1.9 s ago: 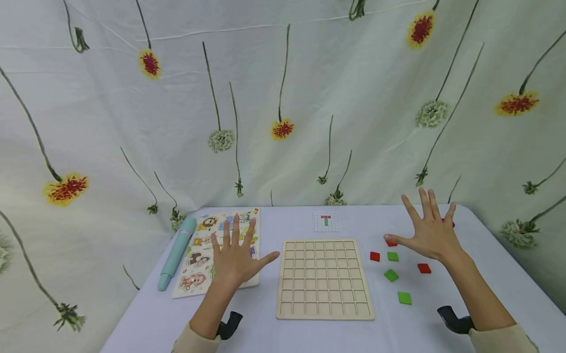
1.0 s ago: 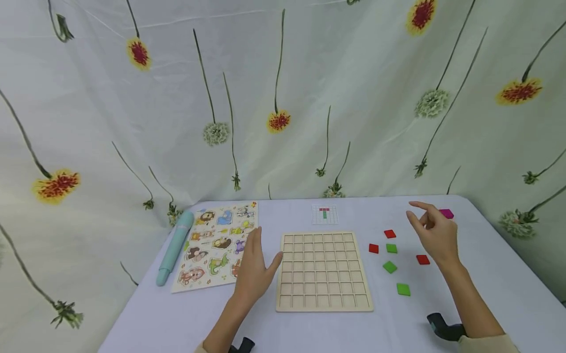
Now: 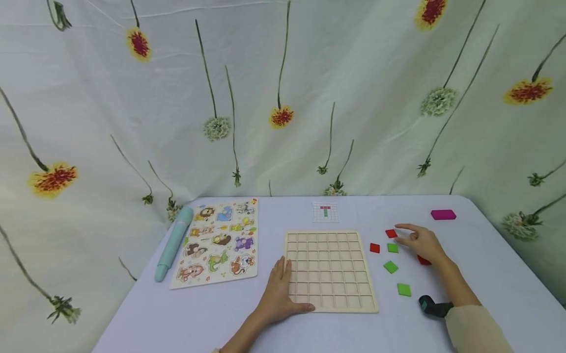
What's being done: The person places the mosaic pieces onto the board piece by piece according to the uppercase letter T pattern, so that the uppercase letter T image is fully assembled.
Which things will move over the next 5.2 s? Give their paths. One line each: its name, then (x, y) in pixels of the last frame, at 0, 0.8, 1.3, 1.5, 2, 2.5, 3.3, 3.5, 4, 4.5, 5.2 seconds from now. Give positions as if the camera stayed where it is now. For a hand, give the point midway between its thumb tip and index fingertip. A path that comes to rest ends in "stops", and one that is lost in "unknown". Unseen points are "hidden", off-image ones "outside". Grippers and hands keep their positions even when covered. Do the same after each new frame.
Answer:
red square tile: (391, 233) (396, 234) (378, 238) (362, 239) (323, 244) (316, 244) stops
red square tile: (375, 248) (375, 248) (375, 248) (375, 248) (375, 248) (375, 248) (375, 248) (375, 248) (375, 248) (374, 247) (365, 242)
right hand: (384, 232) (385, 234) (369, 239) (352, 240) (313, 243) (306, 244) (309, 244) (323, 243) (363, 245) (365, 248) (354, 242)

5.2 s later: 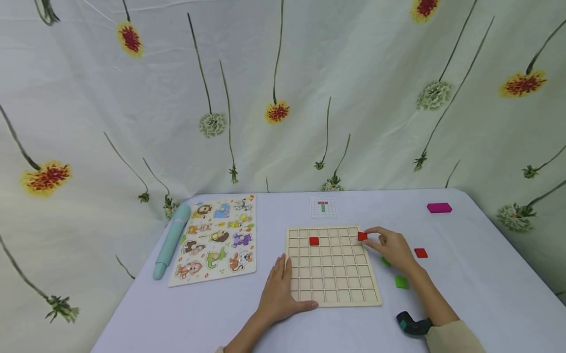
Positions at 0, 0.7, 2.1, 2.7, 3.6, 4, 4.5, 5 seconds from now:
red square tile: (363, 236) (324, 238) stops
red square tile: (421, 253) (421, 253) (421, 253) (421, 253) (416, 244) (384, 238) (344, 239) (335, 239)
right hand: (352, 237) (315, 238) (377, 247) (412, 248) (407, 246) (375, 240) (333, 239) (324, 238)

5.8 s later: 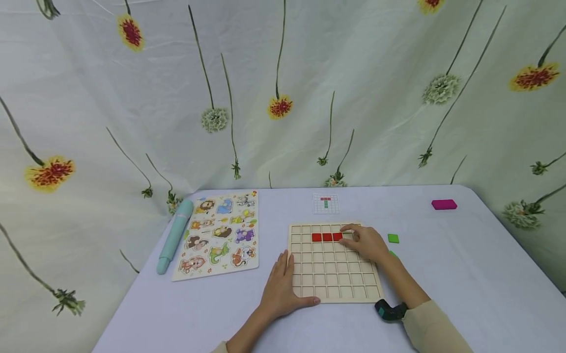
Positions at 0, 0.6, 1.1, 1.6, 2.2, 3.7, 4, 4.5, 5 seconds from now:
green square tile: (394, 238) (394, 238) (393, 237) (393, 238) (373, 237) (327, 245) stops
right hand: (329, 235) (375, 236) (382, 238) (383, 238) (364, 239) (317, 245) (329, 248) (369, 253) (381, 255)

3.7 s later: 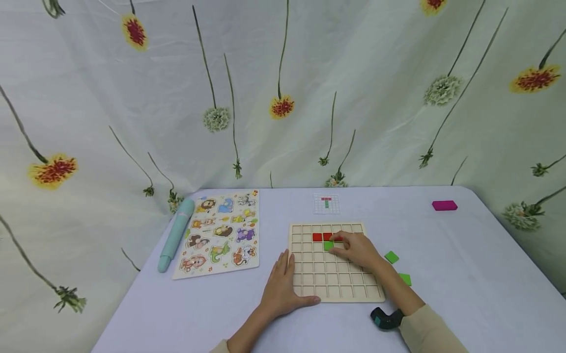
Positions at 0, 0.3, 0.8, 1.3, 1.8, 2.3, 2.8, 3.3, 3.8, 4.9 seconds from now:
green square tile: (392, 257) (392, 257) (392, 257) (392, 257) (392, 257) (392, 258) (392, 258) (361, 257) (330, 255) (330, 256)
right hand: (318, 245) (330, 247) (370, 253) (381, 255) (379, 257) (381, 259) (381, 258) (350, 258) (320, 255) (326, 259)

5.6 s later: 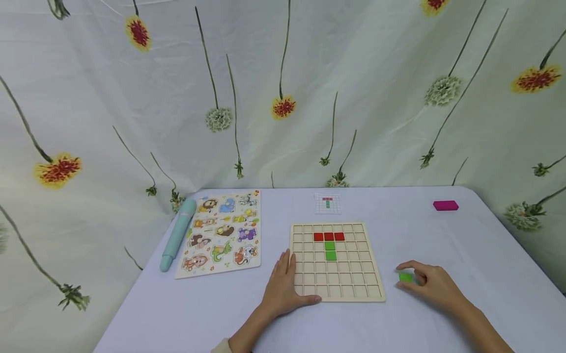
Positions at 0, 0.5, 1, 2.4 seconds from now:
green square tile: (406, 277) (405, 278) (405, 277) (337, 265)
right hand: (384, 277) (390, 279) (391, 278) (326, 265)

